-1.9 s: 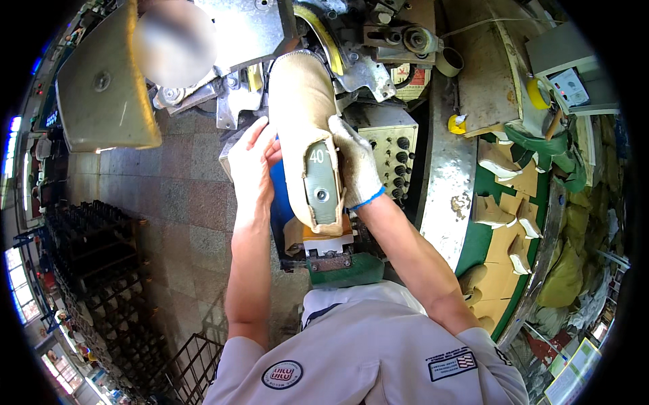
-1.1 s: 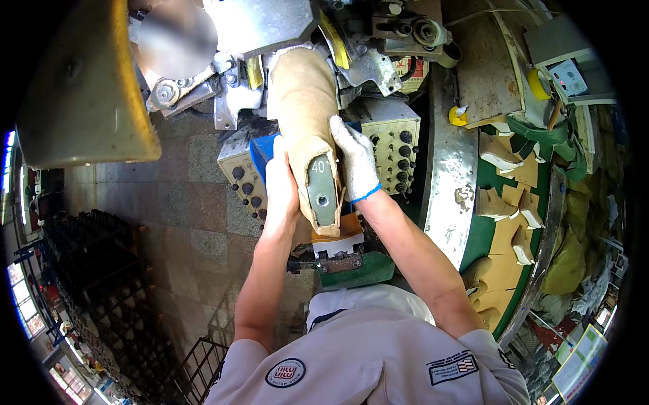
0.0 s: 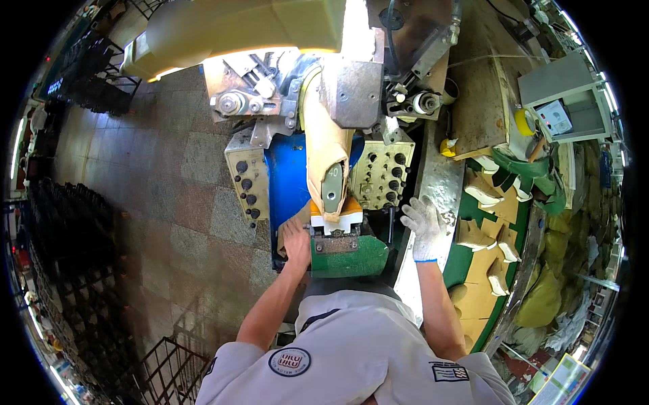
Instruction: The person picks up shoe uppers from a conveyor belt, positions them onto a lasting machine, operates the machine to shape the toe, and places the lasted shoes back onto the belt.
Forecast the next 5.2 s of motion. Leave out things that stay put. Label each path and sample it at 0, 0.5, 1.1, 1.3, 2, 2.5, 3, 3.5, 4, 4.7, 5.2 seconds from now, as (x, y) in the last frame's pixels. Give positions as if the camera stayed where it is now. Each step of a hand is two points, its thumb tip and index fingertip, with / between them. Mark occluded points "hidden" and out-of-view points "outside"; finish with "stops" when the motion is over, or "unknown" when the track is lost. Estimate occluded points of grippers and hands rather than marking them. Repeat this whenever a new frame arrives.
tan shoe upper on last: (294, 225) (277, 235) (446, 259) (474, 271) (485, 283) (481, 285) (462, 281) (457, 289) stops
tan shoe upper on last: (474, 236) (474, 236) (474, 236) (474, 236) (474, 236) (474, 236) (474, 236) (472, 239) (436, 205) (338, 132) (333, 129)
left hand: (303, 236)/(294, 219) (278, 259)/(268, 244) (410, 215)/(406, 206) (480, 225)/(475, 228) (498, 266)/(492, 261) (490, 276)/(487, 266) (427, 257)/(425, 249) (404, 251)/(402, 245) (417, 174)/(406, 165) (308, 133)/(301, 125) (301, 131)/(321, 137)
right hand: (430, 205)/(423, 196) (426, 218)/(417, 201) (465, 241)/(439, 217) (483, 259)/(465, 235) (487, 272)/(481, 259) (488, 278)/(484, 267) (458, 270)/(460, 278) (468, 234)/(465, 238) (439, 200)/(416, 191) (359, 125)/(343, 121) (355, 123)/(338, 122)

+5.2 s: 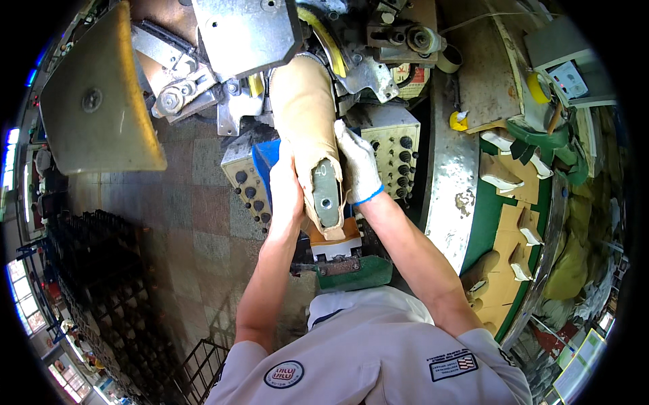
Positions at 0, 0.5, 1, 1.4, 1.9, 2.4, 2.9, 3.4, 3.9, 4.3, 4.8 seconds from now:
tan shoe upper on last: (294, 210) (294, 210) (294, 210) (302, 216) (310, 300) (496, 292) (520, 301) (532, 290) (529, 288) (529, 277) (532, 281)
left hand: (281, 144)/(307, 142) (286, 148)/(312, 145) (313, 230)/(292, 227) (316, 219)/(296, 212) (324, 301)/(274, 291) (502, 213)/(492, 223) (523, 287)/(521, 273) (524, 299)/(536, 260) (516, 292)/(534, 255) (520, 272)/(526, 247) (511, 268)/(529, 252)
right hand: (340, 122)/(323, 123) (339, 126)/(324, 137) (457, 205)/(442, 192) (445, 215)/(439, 197) (327, 309)/(329, 233) (495, 276)/(477, 227) (500, 300)/(489, 258) (512, 282)/(506, 250) (513, 275)/(512, 247) (512, 275)/(509, 248) (504, 280)/(519, 258)

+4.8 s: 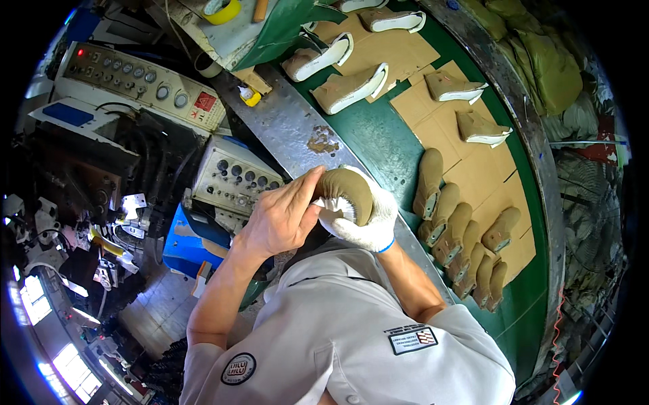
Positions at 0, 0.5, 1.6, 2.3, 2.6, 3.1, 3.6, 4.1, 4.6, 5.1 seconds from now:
tan shoe upper on last: (343, 197) (326, 201) (280, 238) (252, 251) (234, 272) (231, 282) (228, 298) (252, 314) (261, 301) (305, 204)
left hand: (318, 202)/(317, 164) (304, 157)/(303, 149) (247, 202)/(235, 198) (200, 247)/(194, 236) (172, 267)/(179, 272) (204, 293)/(200, 288) (209, 303)/(205, 292) (225, 307)/(222, 304) (204, 278)/(208, 271) (221, 226)/(225, 221)
right hand: (328, 220)/(341, 171) (328, 174)/(330, 161) (270, 202)/(267, 198) (249, 227)/(240, 208) (236, 247)/(230, 226) (219, 278)/(204, 263) (227, 306)/(208, 287) (254, 303)/(233, 275) (250, 297)/(234, 277) (291, 197)/(306, 173)

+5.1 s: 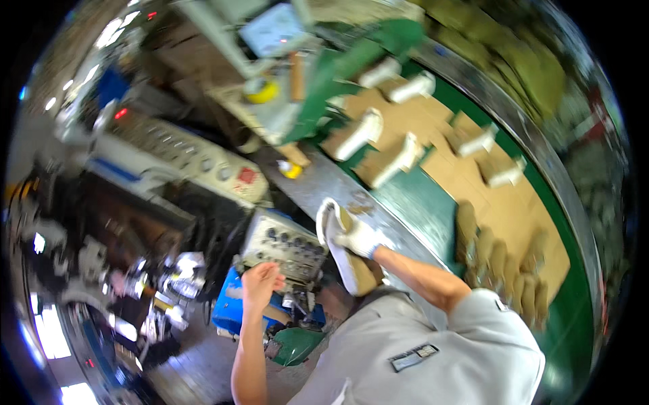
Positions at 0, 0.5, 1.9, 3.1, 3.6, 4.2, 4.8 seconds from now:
tan shoe upper on last: (347, 246) (368, 226) stops
tan shoe upper on last: (501, 168) (501, 168) (258, 283) (195, 309) (188, 311) (195, 308) (202, 303)
left hand: (276, 271)/(278, 267) (320, 277)/(320, 276) (228, 267)/(234, 264) (204, 311)/(212, 297) (198, 312)/(206, 301) (205, 309)/(212, 297) (210, 309)/(217, 293)
right hand: (335, 241)/(344, 221) (390, 209)/(405, 198) (278, 263)/(272, 264) (205, 291)/(211, 283) (196, 289)/(195, 275) (199, 282)/(202, 278) (210, 281)/(221, 289)

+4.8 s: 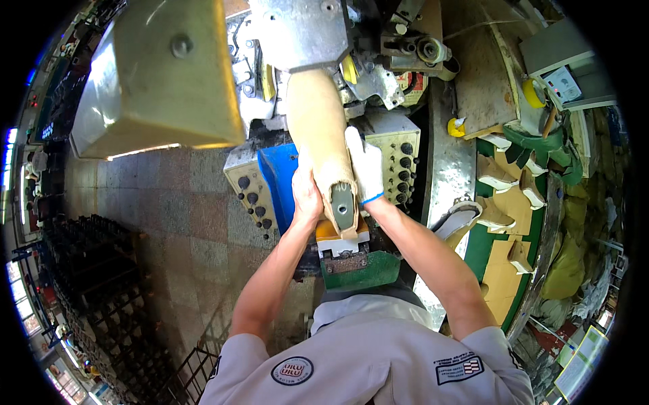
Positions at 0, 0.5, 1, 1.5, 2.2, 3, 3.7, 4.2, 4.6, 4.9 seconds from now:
tan shoe upper on last: hidden hidden (331, 201) (303, 243) (490, 266) (483, 289) (477, 285) stops
tan shoe upper on last: (321, 147) (327, 161) stops
tan shoe upper on last: (495, 216) (495, 216) (495, 216) (495, 216) (495, 216) (495, 216) (500, 217) (417, 196) (344, 175) (326, 152)
left hand: (301, 157)/(317, 145) (314, 221)/(300, 213) (340, 220)/(318, 211) (308, 258)/(289, 241) (483, 271)/(481, 229) (456, 256)/(451, 247) (425, 241)/(422, 235) (391, 156)/(385, 161) (291, 137)/(294, 130) (293, 140)/(291, 128)
right hand: (348, 131)/(339, 150) (431, 181)/(415, 169) (443, 211)/(439, 203) (424, 217)/(422, 197) (490, 258)/(473, 219) (485, 272)/(490, 280) (507, 225)/(498, 212) (445, 190)/(420, 182) (376, 155)/(353, 148) (356, 131)/(342, 125)

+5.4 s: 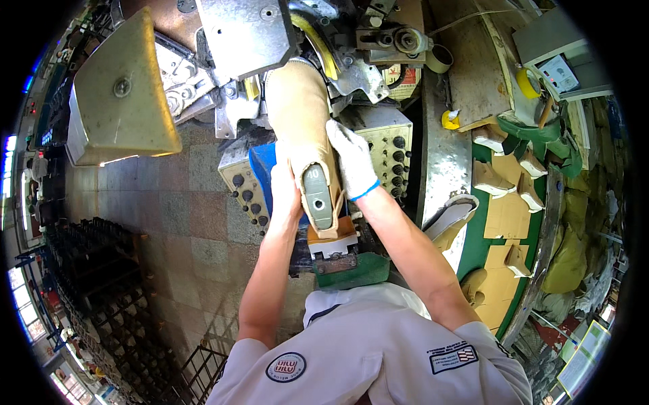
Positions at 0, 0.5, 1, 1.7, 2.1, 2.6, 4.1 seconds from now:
tan shoe upper on last: (314, 199) (314, 199) (314, 199) (314, 199) (311, 203) (330, 259) (457, 262)
tan shoe upper on last: (303, 142) (303, 143) (303, 143) (308, 154) (308, 154) (308, 154) hidden
left hand: (280, 146)/(303, 149) (282, 149)/(308, 152) (286, 146)/(304, 137) (327, 218)/(310, 211) (328, 212)/(308, 209) (336, 291)/(278, 265) (432, 209)/(424, 222)
right hand: (328, 126)/(316, 124) (332, 122)/(316, 129) (333, 126)/(320, 141) (445, 208)/(435, 199) (426, 202)/(421, 191) (345, 302)/(350, 234) (511, 262)/(510, 264)

